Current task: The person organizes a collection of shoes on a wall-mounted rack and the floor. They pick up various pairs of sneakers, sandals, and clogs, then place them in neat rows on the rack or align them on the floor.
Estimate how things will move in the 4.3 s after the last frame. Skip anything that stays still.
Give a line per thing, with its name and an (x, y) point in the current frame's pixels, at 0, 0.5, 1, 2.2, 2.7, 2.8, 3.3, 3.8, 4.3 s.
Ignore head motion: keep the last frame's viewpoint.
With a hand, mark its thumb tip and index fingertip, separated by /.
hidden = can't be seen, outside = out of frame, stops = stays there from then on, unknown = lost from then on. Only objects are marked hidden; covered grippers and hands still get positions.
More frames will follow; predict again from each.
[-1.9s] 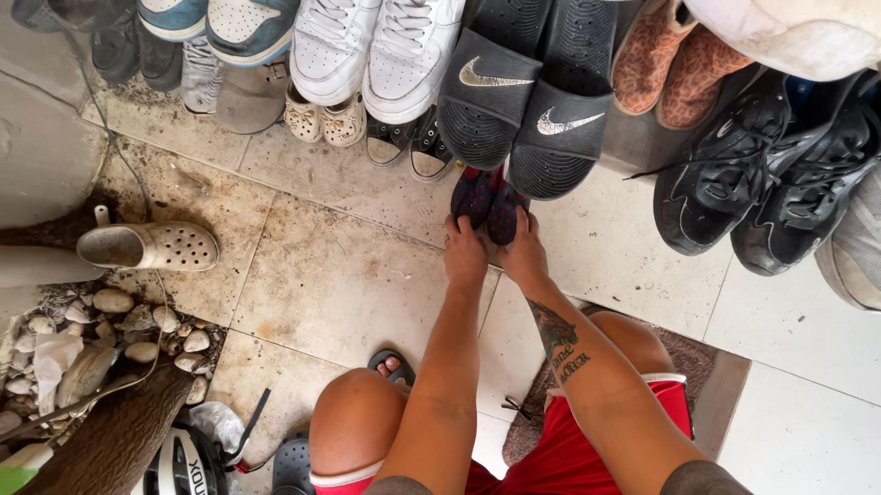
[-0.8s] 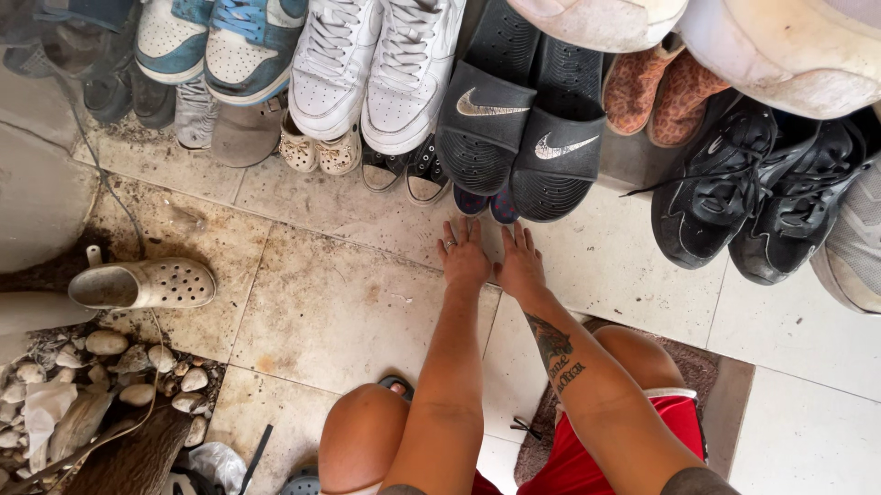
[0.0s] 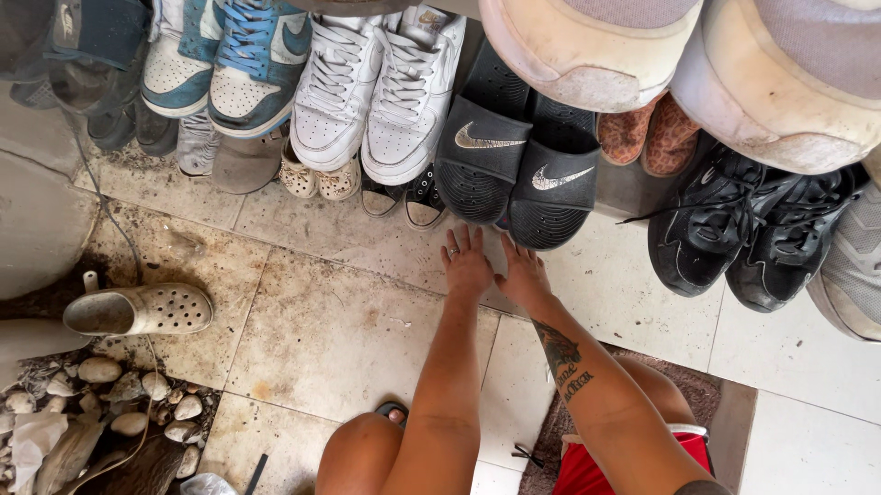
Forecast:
left hand: (482, 261)/(475, 227) (478, 289)/(459, 262) (398, 396)/(364, 377) outside outside outside outside outside outside
right hand: (496, 280)/(507, 232) (484, 307)/(497, 258) (392, 422)/(389, 373) outside outside outside outside outside outside

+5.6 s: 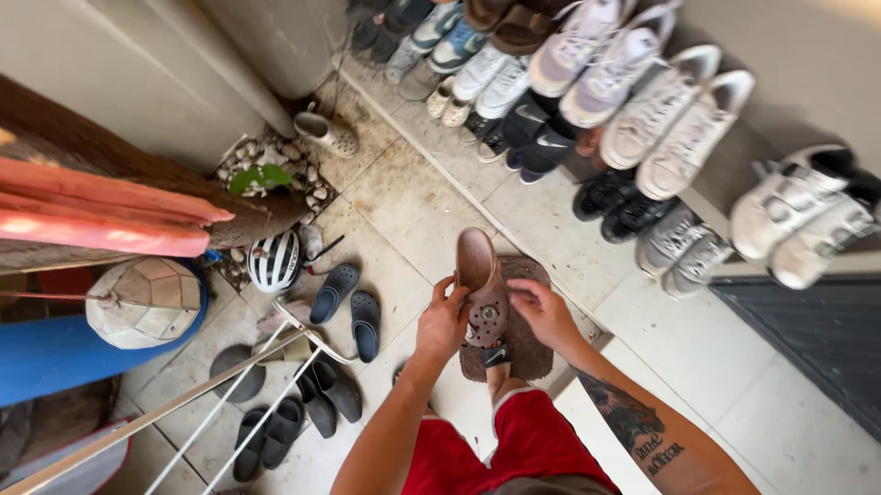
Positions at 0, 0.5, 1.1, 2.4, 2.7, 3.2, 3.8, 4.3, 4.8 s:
pink clog with charms: (480, 289) (505, 356) (564, 416) outside (600, 494) (535, 420) (522, 346) (510, 252) (530, 191)
left hand: (467, 308)/(464, 291) (491, 376)/(487, 357) (548, 469)/(523, 407) outside outside/(567, 490) (520, 483)/(502, 415) (504, 398)/(490, 342) (491, 296)/(480, 257) (509, 223)/(501, 194)
right hand: (513, 301)/(509, 283) (516, 400)/(537, 361) (574, 455)/(580, 421) outside outside/(605, 488) (531, 476)/(552, 423) (513, 400)/(537, 359) (497, 304)/(521, 278) (516, 230)/(538, 217)

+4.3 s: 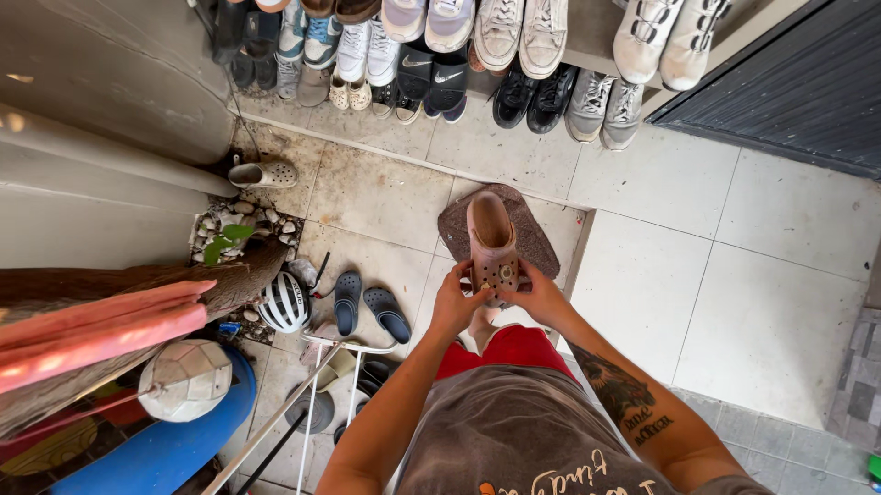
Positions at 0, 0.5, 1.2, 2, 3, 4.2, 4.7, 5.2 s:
pink clog with charms: (493, 247) (495, 193) (498, 145) (499, 136) (505, 131) (509, 121) stops
left hand: (492, 293)/(470, 261) (486, 214)/(469, 190) (484, 160)/(477, 144) (479, 151)/(480, 144) (473, 131)/(485, 115) (464, 133)/(480, 115) (448, 144)/(454, 123) (361, 217)/(349, 200)
right hand: (501, 296)/(515, 261) (494, 218)/(511, 195) (486, 163)/(499, 152) (484, 169)/(486, 142) (482, 162)/(485, 139) (482, 148)/(490, 124) (466, 151)/(474, 127) (396, 209)/(389, 187)

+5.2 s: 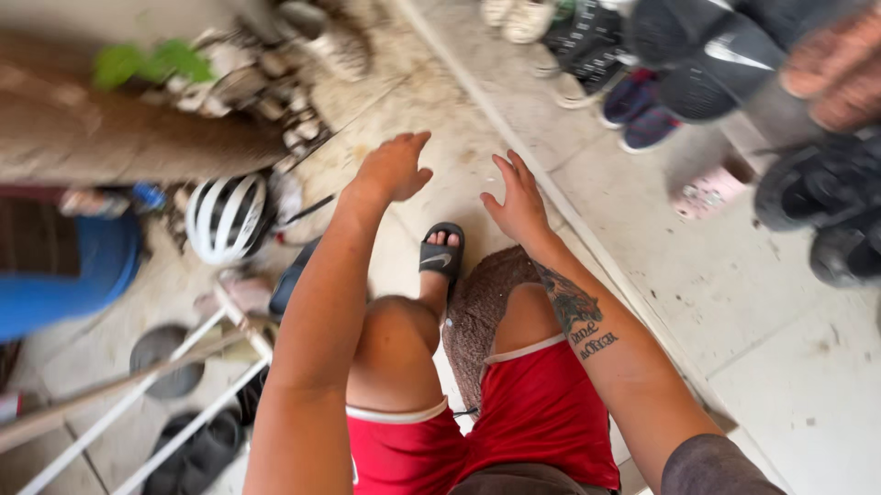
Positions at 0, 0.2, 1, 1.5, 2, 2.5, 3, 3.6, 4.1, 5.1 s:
pink clog with charms: (234, 297) (234, 297) (234, 297) (234, 297) (218, 352) (205, 341) (236, 313) (364, 258) (587, 226) (671, 171)
left hand: (424, 176)/(422, 134) (329, 257)/(312, 227) (301, 372)/(265, 372) (284, 339)/(256, 330) (300, 326)/(285, 310) (283, 324)/(261, 319) (282, 321)/(256, 302) (348, 277)/(336, 241) (552, 262)/(562, 226) (616, 212)/(624, 176)
right hand: (483, 199)/(496, 158) (391, 236)/(383, 197) (300, 356)/(278, 333) (290, 335)/(270, 310) (297, 329)/(277, 303) (299, 324)/(279, 295) (317, 296)/(282, 264) (397, 268)/(402, 250) (567, 226)/(591, 228) (631, 201)/(666, 190)

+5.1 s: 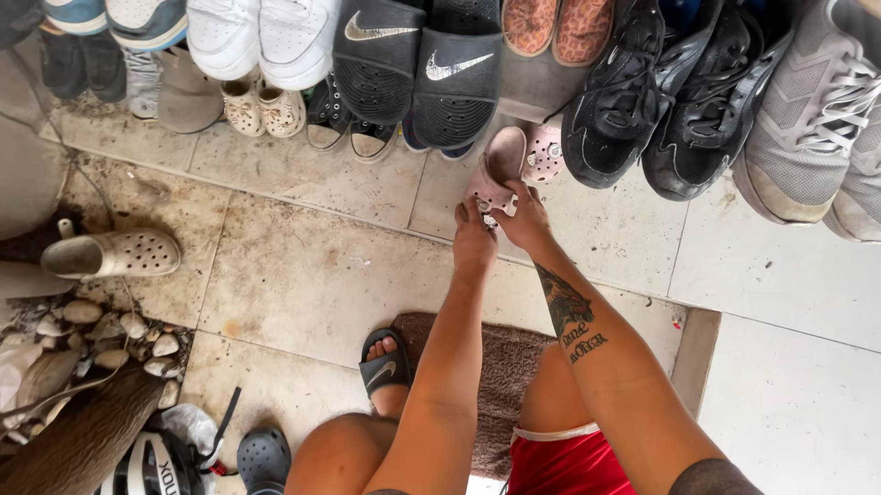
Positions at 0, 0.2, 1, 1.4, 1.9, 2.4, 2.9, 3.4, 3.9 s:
pink clog with charms: (496, 175) (502, 153) (451, 142) stops
left hand: (491, 228)/(471, 196) (503, 207)/(481, 172) (528, 184)/(523, 154) (523, 181)/(516, 148) (501, 172)/(481, 143) (603, 239)/(554, 199) (609, 429)/(545, 348) outside/(407, 443) (377, 483)/(322, 370)
right hand: (492, 213)/(510, 181) (509, 197)/(529, 160) (529, 175)/(541, 139) (529, 177)/(548, 136) (530, 177)/(543, 135) (679, 190)/(678, 120) (807, 302)/(793, 220) (701, 425)/(680, 325) (621, 334)/(602, 233)

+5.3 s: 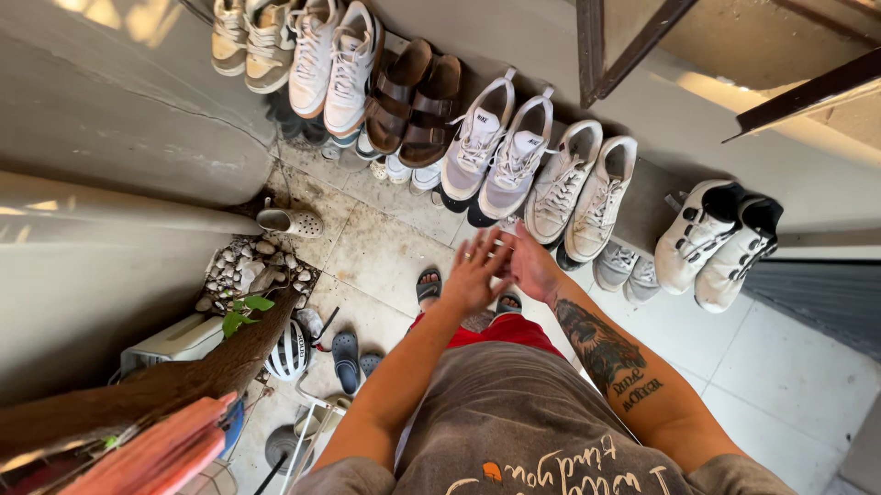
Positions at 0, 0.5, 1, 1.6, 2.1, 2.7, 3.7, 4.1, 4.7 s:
black Nike slide sandal: (456, 201) (456, 201) (442, 191) (440, 191) (438, 192) (464, 226) (526, 349) (552, 361) (618, 355)
black Nike slide sandal: (482, 214) (482, 214) hidden hidden (473, 232) (504, 240) (571, 357) (601, 368) (677, 362)
left hand: (508, 275)/(500, 236) (447, 237)/(441, 217) (454, 219)/(455, 202) (466, 209)/(462, 193) (468, 204)/(465, 191) (476, 267)/(472, 242) (537, 407)/(553, 355) (592, 375)/(596, 333) (653, 367)/(652, 342)
right hand: (519, 226)/(486, 235) (465, 242)/(477, 228) (473, 219)/(486, 197) (475, 215)/(482, 196) (479, 233)/(480, 219) (502, 275)/(505, 251) (566, 365)/(567, 349) (601, 372)/(605, 351) (678, 376)/(684, 360)

